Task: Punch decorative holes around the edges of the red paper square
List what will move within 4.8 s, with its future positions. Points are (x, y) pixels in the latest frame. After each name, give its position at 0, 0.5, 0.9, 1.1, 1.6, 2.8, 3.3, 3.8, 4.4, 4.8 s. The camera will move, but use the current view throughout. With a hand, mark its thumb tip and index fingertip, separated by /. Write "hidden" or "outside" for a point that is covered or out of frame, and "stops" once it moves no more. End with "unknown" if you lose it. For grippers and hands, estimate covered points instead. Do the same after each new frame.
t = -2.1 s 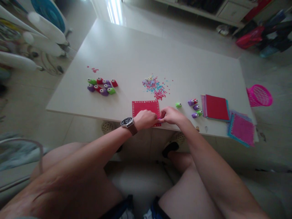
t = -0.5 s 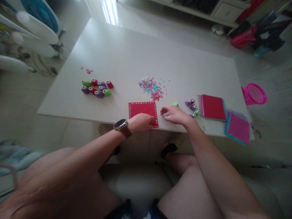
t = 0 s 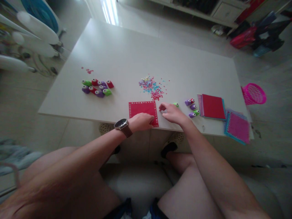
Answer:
purple craft punch: (168, 115) (170, 116) (156, 107) (152, 104) hidden (112, 89) stops
purple craft punch: (193, 107) (193, 107) (193, 107) (193, 107) (193, 107) hidden (178, 115) (170, 116) (163, 120) (162, 120)
left hand: (150, 124)/(150, 125) (150, 123)/(150, 125) (160, 110)/(155, 109) (153, 107)/(150, 104) (123, 95)/(126, 93) (141, 113)/(145, 110) (153, 128)/(150, 126) (151, 124)/(151, 127) stops
right hand: (165, 113)/(159, 110) (172, 116)/(168, 114) (158, 113)/(154, 109) (154, 111)/(151, 106) (153, 115)/(149, 113) (189, 109)/(188, 110) (180, 117)/(175, 114) (171, 118)/(167, 117) (164, 122)/(161, 121) (163, 122)/(161, 121)

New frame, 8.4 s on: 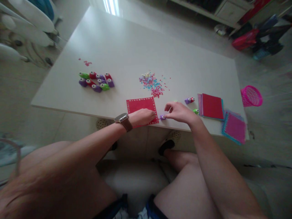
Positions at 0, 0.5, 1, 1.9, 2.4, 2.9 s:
red paper square with punched border: (142, 111) (140, 111) (139, 111) (141, 112) (142, 111) (158, 84)
purple craft punch: (162, 117) (167, 115) (165, 114) (165, 116) (167, 116) (170, 116)
left hand: (154, 116)/(151, 121) (151, 119)/(148, 122) (149, 121)/(147, 122) (132, 105)/(132, 98) (134, 103)/(135, 104) (144, 81)/(141, 79)
right hand: (164, 116)/(165, 113) (168, 116)/(164, 116) (164, 116)/(158, 115) (167, 117)/(163, 115) (159, 114)/(158, 105) unknown

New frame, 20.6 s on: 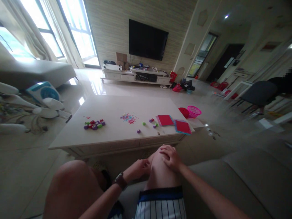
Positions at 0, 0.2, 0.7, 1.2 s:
right hand: (163, 156)/(159, 152) (164, 136)/(163, 136) (159, 124)/(161, 120) (160, 123)/(160, 117)

